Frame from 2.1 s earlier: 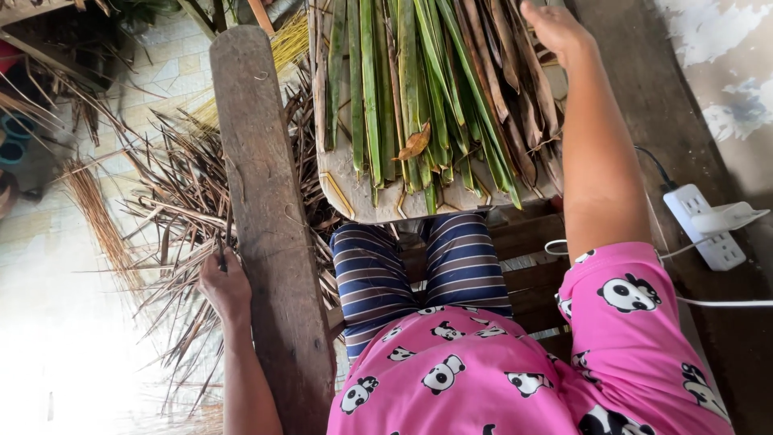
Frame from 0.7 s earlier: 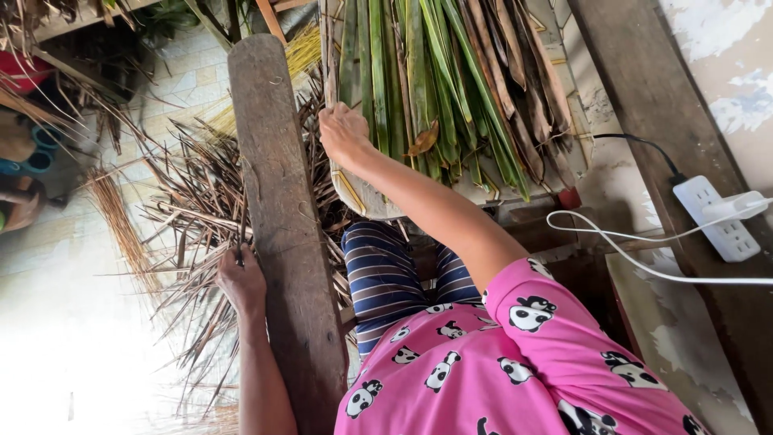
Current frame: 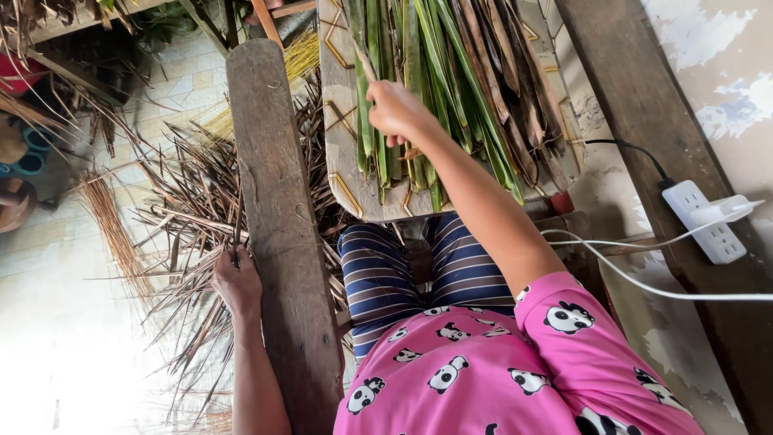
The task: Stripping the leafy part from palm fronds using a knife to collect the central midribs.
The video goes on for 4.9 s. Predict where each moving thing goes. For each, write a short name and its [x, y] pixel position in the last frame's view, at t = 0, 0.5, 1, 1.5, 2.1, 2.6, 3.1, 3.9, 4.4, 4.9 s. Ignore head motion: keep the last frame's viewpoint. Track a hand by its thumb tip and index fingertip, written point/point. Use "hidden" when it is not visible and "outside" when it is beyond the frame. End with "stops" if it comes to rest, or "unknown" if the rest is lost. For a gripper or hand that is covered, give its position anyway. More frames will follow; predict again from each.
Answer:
small knife with dark handle: [236, 254] [235, 251] [236, 251] [239, 251] [238, 253] [238, 252] [231, 259] [335, 269] [341, 268] [348, 266]
dried brown palm leaflet: [364, 60] [524, 27] [543, 67] [543, 67] [543, 67] hidden hidden hidden hidden hidden
green palm leaflet: [360, 79] [360, 79] [360, 79] [360, 79] [369, 66] [420, 64] [391, 85] [210, 175] [223, 158] [227, 157]
left hand: [239, 248]/[241, 256] [239, 247]/[241, 257] [241, 248]/[240, 251] [244, 248]/[244, 252] [242, 248]/[243, 252] [243, 249]/[243, 253] [232, 247]/[222, 243] [330, 236]/[335, 214] [338, 238]/[343, 219] [348, 237]/[355, 222]
right hand: [377, 116]/[370, 102] [527, 66]/[529, 31] [393, 137]/[379, 131] [381, 166]/[360, 147] [382, 138]/[370, 133] [432, 117]/[438, 114] [403, 158]/[403, 157] [351, 210]/[357, 211] [361, 209]/[368, 210] [368, 206]/[376, 209]

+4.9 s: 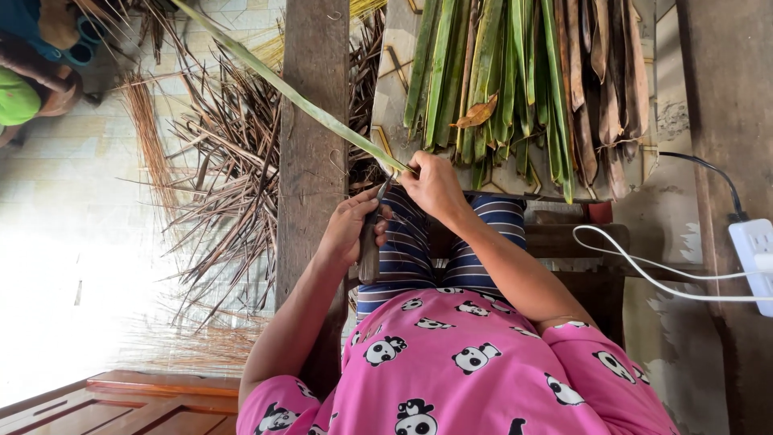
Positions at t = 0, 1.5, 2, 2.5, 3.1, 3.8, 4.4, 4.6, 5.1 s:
small knife with dark handle: [371, 230] [371, 236] [386, 234] [373, 230] [285, 180] [160, 152] [310, 249] [346, 245] [353, 218]
green palm leaflet: [287, 92] [315, 104] [305, 106] [272, 117] [308, 155] [296, 179] [343, 164] [328, 197] [334, 200]
thin yellow palm midrib: hidden hidden hidden hidden hidden hidden [309, 112] [306, 142] [310, 139]
left hand: [378, 201]/[388, 187] [383, 202]/[391, 189] [397, 196]/[402, 191] [387, 195]/[392, 189] [284, 146]/[285, 141] [145, 122]/[147, 117] [333, 196]/[331, 206] [373, 206]/[366, 227] [374, 216]/[370, 225]
right hand: [405, 174]/[412, 178] [405, 193]/[408, 195] [413, 201]/[414, 202] [411, 203]/[409, 205] [427, 234]/[434, 240] [510, 274]/[514, 290] [444, 249]/[438, 234] [412, 242]/[402, 226] [391, 235]/[388, 228]

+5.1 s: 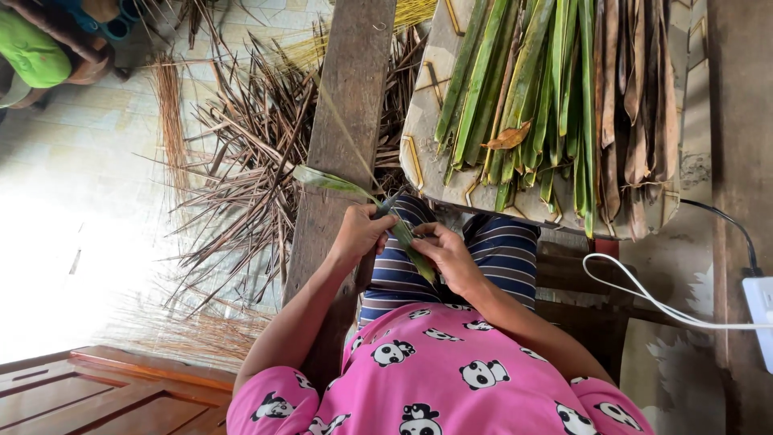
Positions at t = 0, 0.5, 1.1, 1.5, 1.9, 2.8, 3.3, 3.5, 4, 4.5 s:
small knife with dark handle: [378, 217] [365, 209] [308, 198] [370, 239] [375, 242] [310, 197] [235, 145] [195, 134] [375, 240] [391, 239]
green palm leaflet: [362, 197] [357, 195] [290, 128] [383, 169] stops
thin yellow palm midrib: [348, 135] [558, 93] [550, 88] [371, 124] [346, 120] [346, 175] [368, 197] [390, 219] [370, 135] [347, 130]
left hand: [398, 218]/[394, 226] [381, 205]/[377, 212] [295, 160]/[307, 169] [385, 206]/[396, 191] [392, 207]/[399, 198] [316, 155]/[321, 144] [229, 104]/[230, 100] [179, 96]/[181, 85] [393, 199]/[398, 191] [409, 203]/[413, 198]
right hand: [412, 239]/[409, 232] [439, 202]/[434, 206] [510, 163]/[499, 164] [419, 206]/[415, 206] [405, 206]/[405, 208] [436, 255]/[433, 263] [490, 286]/[486, 291] [502, 296]/[497, 302] [434, 220]/[432, 218] [418, 209]/[421, 209]

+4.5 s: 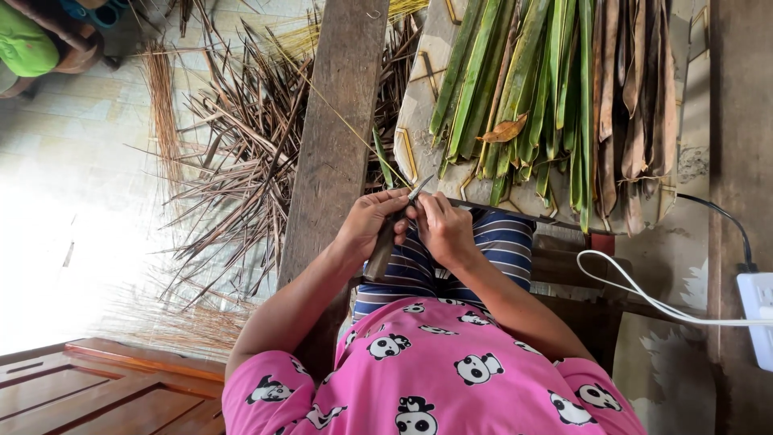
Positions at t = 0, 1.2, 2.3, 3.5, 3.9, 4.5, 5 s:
small knife with dark handle: [389, 232] [282, 144] hidden [285, 142] [219, 114] [238, 143] [333, 201]
thin yellow palm midrib: [344, 121] [357, 168] [372, 145] [363, 160] [371, 182] [382, 155] [371, 155]
left hand: [408, 196]/[412, 191] [279, 111]/[280, 107] [249, 159]/[243, 163] [288, 106]/[292, 101] [217, 73]/[219, 66] [258, 132]/[258, 128] [349, 163]/[358, 150]
right hand: [417, 202]/[419, 203] [451, 249]/[450, 247] [482, 252]/[481, 249] [457, 255]/[456, 253] [485, 275]/[479, 278] [476, 267]/[470, 269] [461, 255]/[454, 257]

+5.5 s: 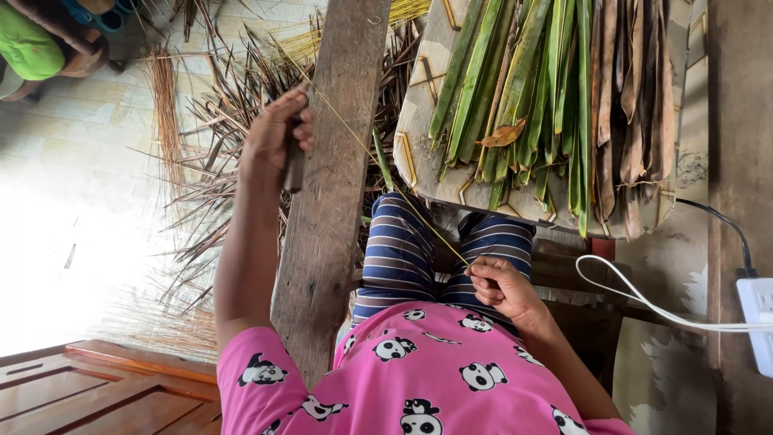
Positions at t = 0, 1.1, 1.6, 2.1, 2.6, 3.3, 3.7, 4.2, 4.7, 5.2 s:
small knife with dark handle: [296, 145] [252, 139] [367, 202] [359, 206] [356, 207] [342, 200] [324, 193] [342, 168] [342, 162] [283, 159]
thin yellow palm midrib: [372, 157] [516, 120] [463, 93] [521, 109] [525, 107] [506, 101] [510, 90] [494, 128] [502, 143] [525, 153]
left hand: [302, 98]/[309, 87] [269, 143]/[265, 140] [383, 195]/[385, 197] [383, 195]/[379, 201] [378, 196]/[383, 192] [358, 186]/[362, 183] [342, 173]/[344, 171] [336, 129]/[342, 114] [340, 119]/[344, 106] [281, 119]/[286, 117]
right hand: [473, 268]/[467, 270] [439, 223]/[437, 231] [396, 171]/[399, 165] [464, 118]/[455, 112] [472, 125]/[451, 123] [472, 137]/[460, 157] [421, 137]/[418, 126] [385, 104]/[381, 109] [383, 121]/[383, 123] [409, 118]/[410, 123]

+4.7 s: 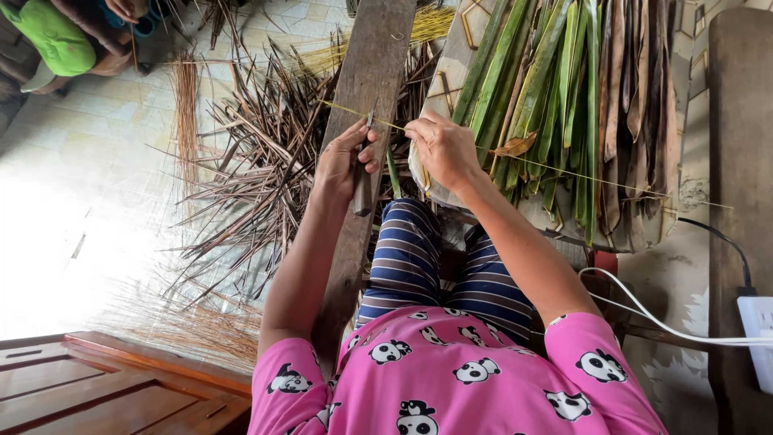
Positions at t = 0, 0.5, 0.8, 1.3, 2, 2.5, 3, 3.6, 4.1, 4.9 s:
small knife with dark handle: [364, 169] [309, 162] [373, 179] [331, 161] [357, 178] [266, 138] [334, 135] [237, 191] [205, 327] [226, 347]
thin yellow palm midrib: [519, 158] [540, 170] [528, 177] [535, 182] [533, 183] [498, 158] [509, 192] [331, 170] [145, 270] hidden
green palm leaflet: hidden hidden hidden hidden [491, 90] [491, 90] [491, 90] [491, 90] [491, 90] [490, 112]
left hand: [365, 128]/[369, 116] [311, 124]/[316, 123] [381, 143]/[386, 129] [332, 123]/[338, 112] [365, 135]/[371, 123] [275, 111]/[274, 100] [343, 140]/[344, 140] [254, 183]/[250, 180] [194, 299]/[194, 311] [237, 311]/[230, 324]
right hand: [407, 132]/[406, 134] [431, 132]/[431, 136] [414, 137]/[409, 143] [416, 149]/[412, 155] [419, 146]/[415, 153] [425, 153]/[427, 157] [410, 164]/[406, 167] [458, 145]/[467, 125] [469, 162]/[482, 166] [463, 161]/[479, 165]

